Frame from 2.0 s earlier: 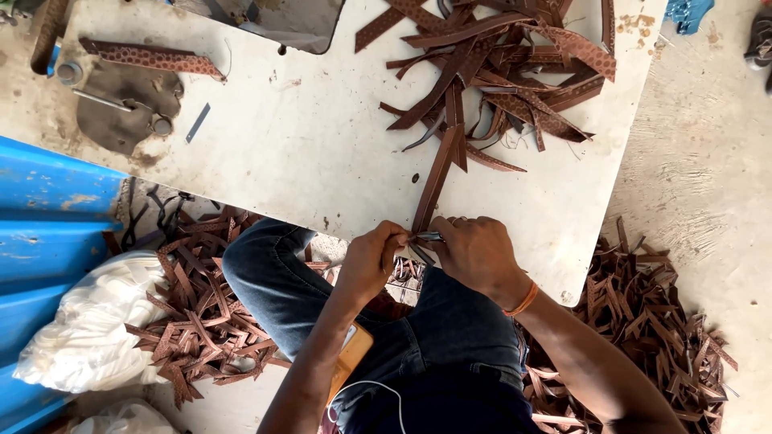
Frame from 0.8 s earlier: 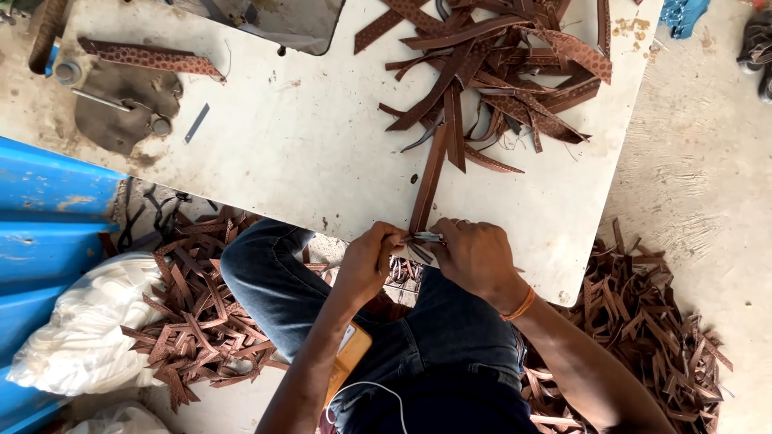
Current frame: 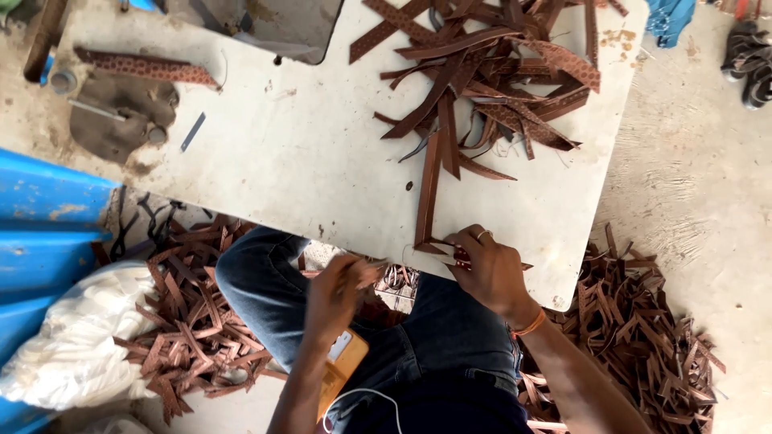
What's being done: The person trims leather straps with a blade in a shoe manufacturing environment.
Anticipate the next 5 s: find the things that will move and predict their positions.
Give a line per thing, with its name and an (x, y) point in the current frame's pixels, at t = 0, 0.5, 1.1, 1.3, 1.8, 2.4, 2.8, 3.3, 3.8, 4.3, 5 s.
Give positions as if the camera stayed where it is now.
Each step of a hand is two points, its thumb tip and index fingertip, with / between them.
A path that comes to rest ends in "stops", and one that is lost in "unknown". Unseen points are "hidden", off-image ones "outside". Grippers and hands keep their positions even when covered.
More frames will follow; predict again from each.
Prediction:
small metal snips with red handle: (456, 256) (457, 259) (458, 263) (487, 252) (440, 248) (453, 246) (463, 247) (438, 240) stops
brown V-shaped leather strap: hidden hidden (408, 205) (422, 209) (424, 201) (426, 202) (432, 204) stops
thin grey-brown leather strip: hidden hidden (372, 228) (397, 241) (410, 256) (402, 238) (397, 227) (401, 223) (398, 224) (397, 222) (389, 223)
left hand: (355, 269)/(360, 263) (349, 283)/(352, 260) (389, 248)/(388, 240) (378, 245)/(377, 239) (413, 237)/(415, 222) (417, 232)/(416, 228) (419, 232)/(416, 230) stops
right hand: (454, 264)/(451, 238) (340, 302)/(323, 264) (463, 265)/(453, 246) (475, 250)/(474, 234) (426, 252)/(441, 233) (434, 246)/(438, 231) (442, 246)/(453, 225) (443, 245)/(438, 231) stops

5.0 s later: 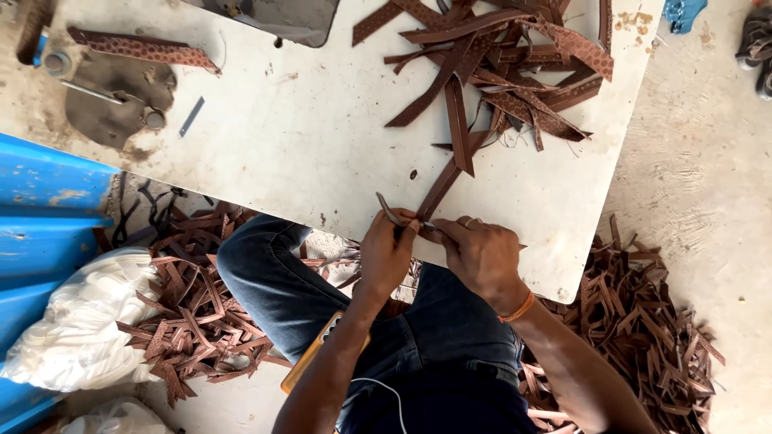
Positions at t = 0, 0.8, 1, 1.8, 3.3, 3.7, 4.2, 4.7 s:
small metal snips with red handle: (434, 228) (435, 225) (436, 225) (435, 228) (425, 230) (427, 232) (427, 224) (451, 250)
thin grey-brown leather strip: (390, 212) (401, 216) (386, 213) (403, 228) (376, 220) (369, 218) (382, 224) (319, 260)
left hand: (415, 221)/(411, 220) (414, 220)/(411, 219) (410, 222)/(408, 221) (411, 227)/(404, 227) (393, 220)/(392, 222) (388, 218)/(391, 219) (396, 222)/(393, 224) (324, 254)/(332, 248)
right hand: (441, 233)/(437, 223) (439, 232)/(436, 222) (441, 232)/(438, 223) (432, 232)/(437, 224) (423, 236)/(440, 230) (423, 236)/(440, 229) (422, 230)/(438, 224) (440, 252)/(450, 229)

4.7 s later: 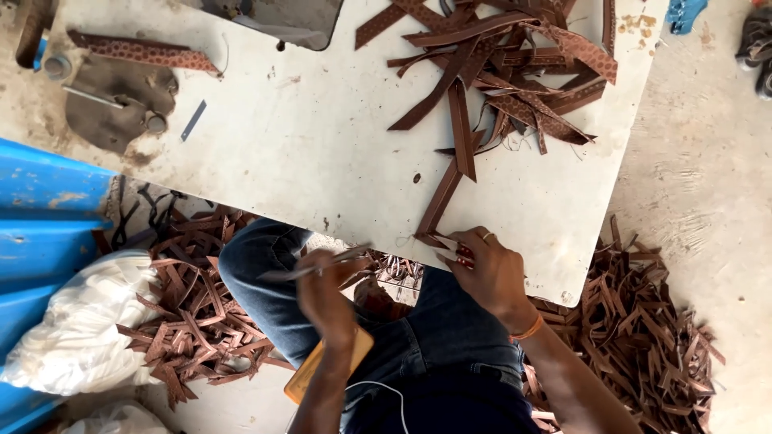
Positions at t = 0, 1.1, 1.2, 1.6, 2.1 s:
small metal snips with red handle: (456, 254) (514, 134) (519, 151) (599, 196) (523, 256)
brown V-shaped leather strap: hidden (565, 117) (570, 127) (524, 201) (500, 210)
left hand: (328, 259)/(335, 252) (385, 274)/(396, 269) (384, 275)/(395, 270) (425, 261)/(428, 253) (438, 255)/(452, 248)
right hand: (445, 257)/(454, 234) (508, 142)/(520, 113) (517, 154)/(527, 129) (584, 184)/(584, 173) (500, 247)/(510, 227)

